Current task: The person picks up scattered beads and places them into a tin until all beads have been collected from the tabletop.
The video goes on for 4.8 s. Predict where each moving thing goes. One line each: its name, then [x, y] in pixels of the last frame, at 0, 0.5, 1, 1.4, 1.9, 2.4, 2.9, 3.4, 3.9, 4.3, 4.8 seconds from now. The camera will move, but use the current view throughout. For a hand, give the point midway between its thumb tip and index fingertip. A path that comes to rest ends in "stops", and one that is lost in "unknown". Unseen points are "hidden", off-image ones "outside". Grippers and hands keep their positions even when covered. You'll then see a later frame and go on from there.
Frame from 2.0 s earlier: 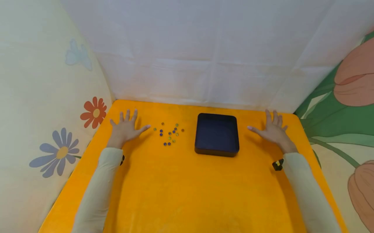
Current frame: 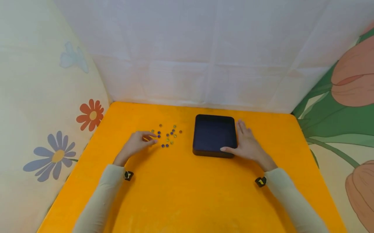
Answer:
dark blue glass bead: [163, 146] [163, 146] [163, 146] [163, 146] [163, 146] [163, 146] [163, 145] [164, 145] [164, 143] [167, 139] [172, 133]
left hand: [150, 139] [154, 142] [156, 146] [157, 146] [157, 146] [157, 147] [157, 147] [158, 148] [159, 145] [161, 141] [167, 134]

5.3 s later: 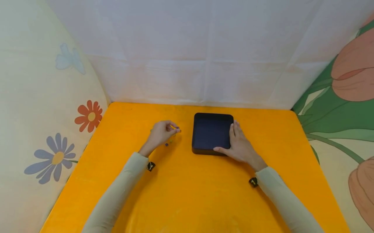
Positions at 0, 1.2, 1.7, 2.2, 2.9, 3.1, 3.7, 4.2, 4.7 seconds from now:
dark blue glass bead: [178, 127] [191, 123] [196, 121] [203, 119] [212, 116] [214, 115] [222, 116] [224, 117] hidden
left hand: [172, 130] [185, 124] [190, 122] [196, 119] [206, 117] [209, 116] [216, 117] [218, 118] [218, 120]

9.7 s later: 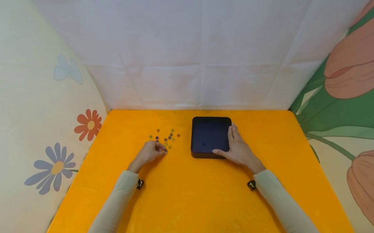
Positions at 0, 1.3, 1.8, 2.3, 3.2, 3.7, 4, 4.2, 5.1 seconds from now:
dark blue glass bead: [166, 151] [172, 146] [176, 141] [183, 135] [195, 129] [203, 126] [206, 125] [209, 123] [217, 120]
left hand: [160, 152] [165, 148] [170, 143] [178, 136] [189, 131] [197, 127] [200, 126] [203, 125] [211, 121]

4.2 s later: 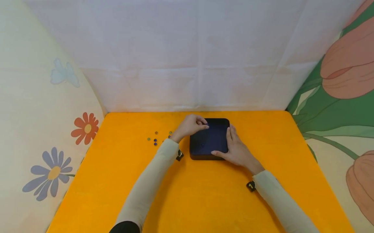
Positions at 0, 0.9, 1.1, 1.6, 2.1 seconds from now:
dark blue glass bead: [207, 125] [215, 121] [217, 122] [219, 122] hidden
left hand: [202, 126] [210, 122] [211, 122] stops

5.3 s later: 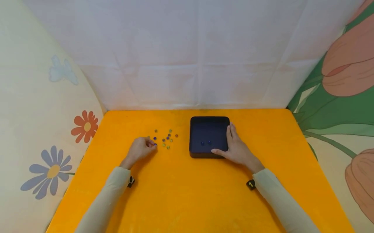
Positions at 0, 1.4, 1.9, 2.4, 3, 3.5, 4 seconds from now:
dark blue glass bead: [155, 144] [169, 136] [175, 132] [185, 128] [193, 122] [201, 121] [209, 120]
left hand: [149, 147] [161, 138] [169, 135] [179, 130] [187, 125] [195, 123] [202, 121]

